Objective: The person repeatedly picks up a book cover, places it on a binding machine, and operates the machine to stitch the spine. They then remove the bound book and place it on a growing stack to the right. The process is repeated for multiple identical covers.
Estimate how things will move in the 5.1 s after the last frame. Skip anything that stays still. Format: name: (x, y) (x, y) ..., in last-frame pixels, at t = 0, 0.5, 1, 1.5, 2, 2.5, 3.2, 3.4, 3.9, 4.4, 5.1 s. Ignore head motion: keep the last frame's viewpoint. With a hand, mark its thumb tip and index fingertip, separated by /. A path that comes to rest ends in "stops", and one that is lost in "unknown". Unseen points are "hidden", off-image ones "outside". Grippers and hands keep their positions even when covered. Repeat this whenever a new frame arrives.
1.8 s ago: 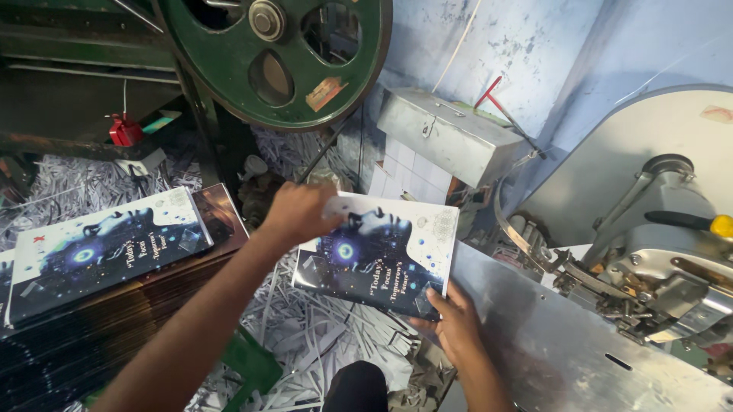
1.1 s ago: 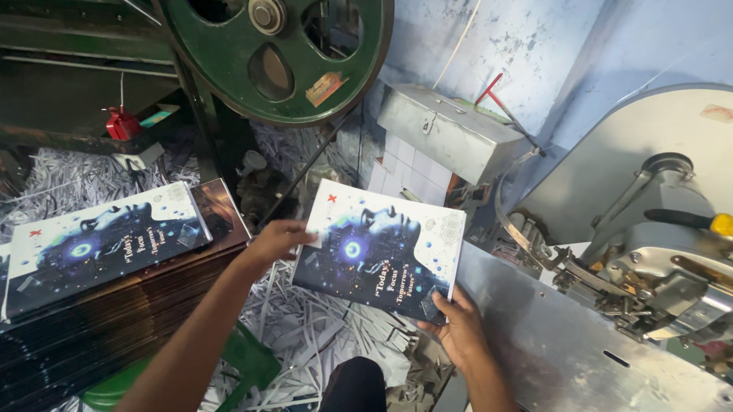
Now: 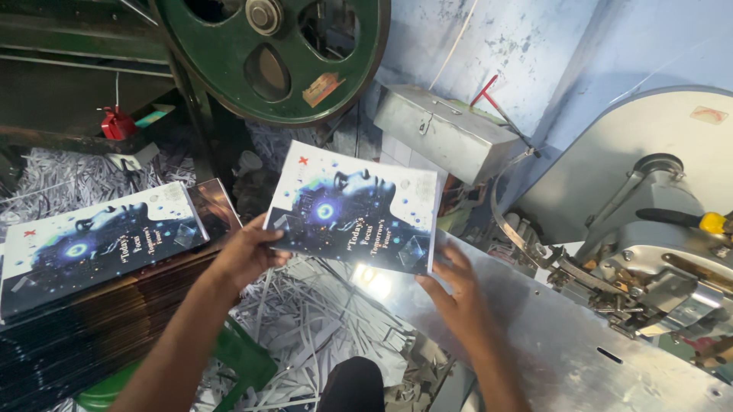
notebook with blue cosmic face cover: (353, 208) (356, 198) (392, 251) (406, 267) (415, 276) (417, 277) (439, 289) (449, 291) (471, 307) (512, 334) (533, 349)
left hand: (280, 232)/(289, 214) (274, 181)/(285, 169) (330, 179)/(329, 180) (369, 201)/(367, 197) (379, 208)/(373, 204) (380, 209)/(374, 204) (401, 220)/(391, 216) (409, 223)/(397, 220) (430, 234)/(418, 232) (465, 257)/(453, 253) (487, 269)/(473, 265)
right hand: (419, 281)/(421, 258) (411, 275)/(407, 256) (462, 264)/(456, 257) (486, 263)/(478, 266) (492, 270)/(493, 295) (492, 274)/(493, 300) (523, 287)/(522, 314) (535, 292)/(534, 319) (564, 311)/(564, 339) (616, 342)/(616, 369) (639, 370)/(652, 342)

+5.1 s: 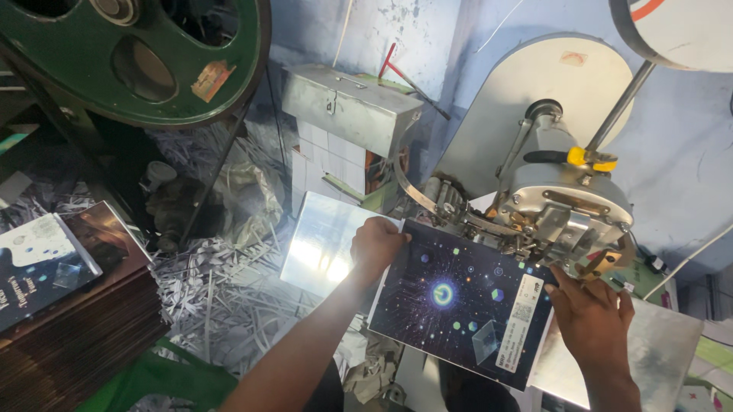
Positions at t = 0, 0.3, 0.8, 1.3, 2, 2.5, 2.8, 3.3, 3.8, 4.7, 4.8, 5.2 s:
notebook with blue cosmic face cover: (460, 302) (462, 302) (478, 308) (500, 318) (512, 323) (517, 325) (525, 329) (540, 335) (554, 339) (574, 348) stops
left hand: (408, 238)/(395, 237) (409, 236)/(397, 224) (419, 253)/(426, 237) (437, 263)/(446, 246) (447, 268)/(457, 249) (451, 271)/(461, 253) (453, 276)/(467, 256) (468, 282)/(482, 262) (480, 287)/(492, 265) (497, 294)/(508, 272) stops
right hand: (548, 297)/(555, 270) (551, 294)/(557, 267) (568, 301)/(575, 275) (593, 308)/(598, 283) (608, 309)/(613, 284) (614, 313)/(619, 288) (611, 312)/(622, 288) (546, 294)/(549, 266) (545, 297)/(557, 268) (565, 304)/(576, 276) (566, 303)/(575, 275) (568, 312)/(576, 279)

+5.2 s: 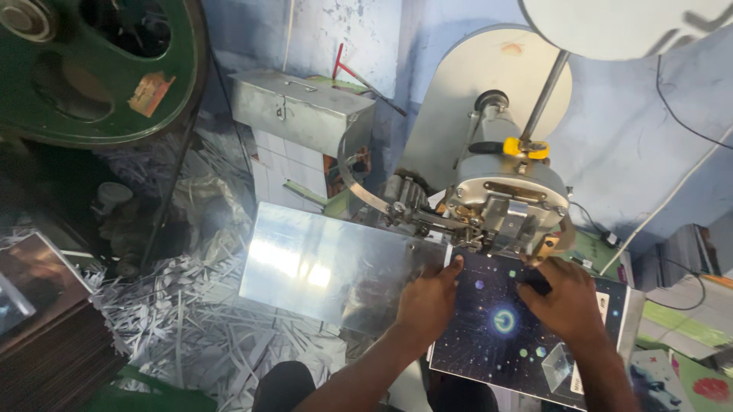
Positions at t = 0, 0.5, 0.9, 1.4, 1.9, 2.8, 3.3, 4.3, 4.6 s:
notebook with blue cosmic face cover: (529, 326) (535, 329) (577, 336) (648, 346) outside (664, 328) (643, 330) (632, 343) (672, 345)
left hand: (454, 283)/(461, 259) (460, 297)/(467, 263) (493, 327)/(501, 285) (540, 338)/(543, 293) (583, 357)/(589, 331) (579, 320)/(574, 315) (570, 292)/(571, 300) (566, 296)/(563, 304) (564, 296)/(562, 301)
right hand: (520, 289)/(524, 257) (550, 307)/(549, 261) (597, 318)/(597, 273) (678, 329)/(682, 308) outside (648, 346)/(636, 325) (599, 365)/(608, 331) outside/(676, 409) outside

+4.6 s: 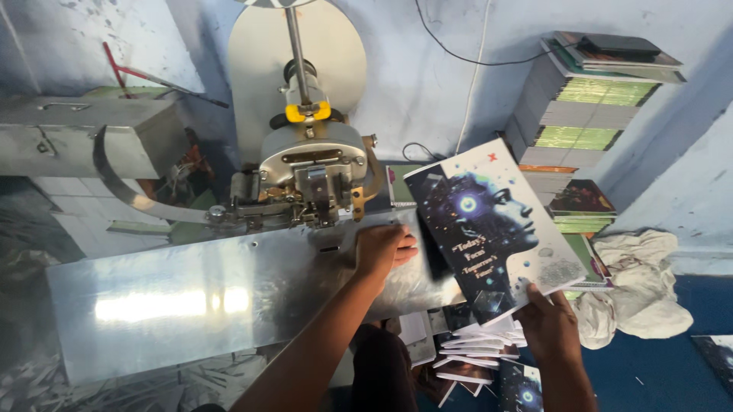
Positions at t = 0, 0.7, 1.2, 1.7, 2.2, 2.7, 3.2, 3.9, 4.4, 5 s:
notebook with blue cosmic face cover: (495, 231) (546, 235) (491, 287) (505, 278) (517, 272) (503, 282) stops
left hand: (404, 228)/(409, 232) (406, 231)/(409, 236) (402, 232)/(404, 238) (401, 232)/(403, 237) (401, 231)/(403, 237) (399, 233)/(401, 239) (395, 240)/(397, 233) (290, 278)/(281, 254) (247, 291)/(219, 261) (211, 288)/(187, 255)
right hand: (532, 288)/(531, 273) (573, 286)/(577, 271) (510, 328)/(530, 304) (570, 286)/(546, 291) (568, 227)/(546, 230) (495, 197)/(490, 191) (423, 226)/(435, 196) (356, 250)/(358, 223) (295, 268)/(286, 248) (232, 273)/(209, 259)

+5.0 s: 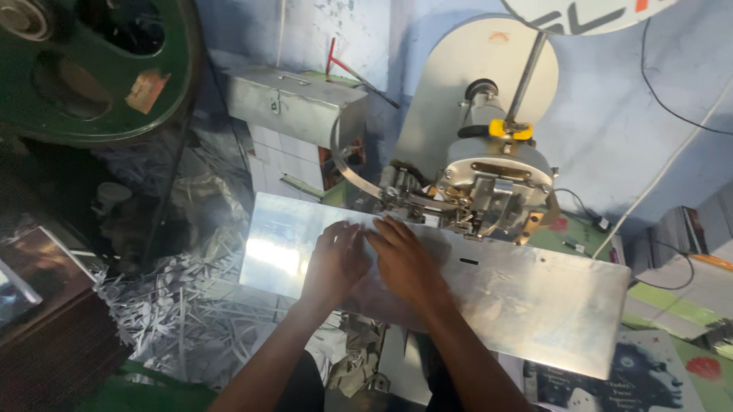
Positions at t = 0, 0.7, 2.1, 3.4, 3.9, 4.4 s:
notebook with blue cosmic face cover: (11, 293) (11, 293) outside (14, 320) (55, 304) (159, 253)
left hand: (362, 260)/(356, 225) (269, 260)/(257, 229) (56, 331)/(19, 309) (132, 331)/(120, 307) (168, 344)/(149, 307) (132, 233)/(105, 188)
right hand: (383, 254)/(370, 235) (327, 226)/(341, 202) (319, 232)/(334, 206) (160, 285)/(155, 290) (196, 293)/(194, 274) (268, 255)/(266, 236)

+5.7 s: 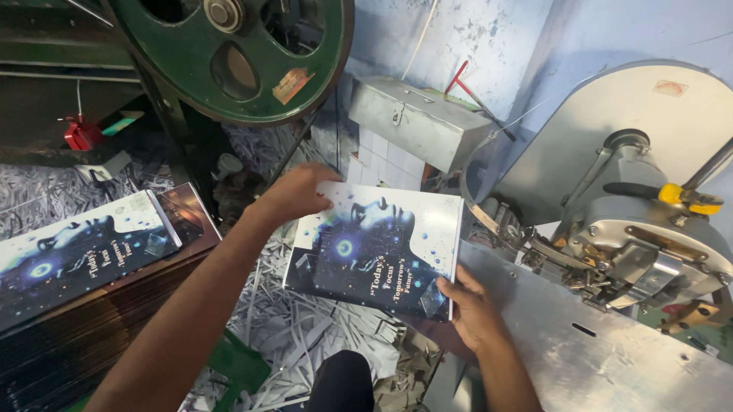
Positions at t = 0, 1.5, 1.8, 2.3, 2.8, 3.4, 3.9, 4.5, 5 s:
notebook with blue cosmic face cover: (376, 250) (369, 242) (362, 234) (346, 216) (349, 214) (400, 254) (408, 274) (425, 287) (448, 295)
left hand: (327, 204)/(336, 180) (303, 260)/(310, 239) (297, 256)/(303, 240) (278, 227)/(285, 212) (256, 150)/(272, 167) (341, 193)/(343, 192) (365, 210)/(359, 204) (382, 220)/(374, 216) (402, 224)/(392, 220)
right hand: (440, 281)/(437, 258) (434, 277)/(431, 254) (432, 269)/(434, 252) (408, 288)/(403, 270) (411, 259)/(409, 252) (468, 253)/(461, 252) (478, 266)/(482, 287) (500, 282)/(507, 313) (527, 289)/(531, 317)

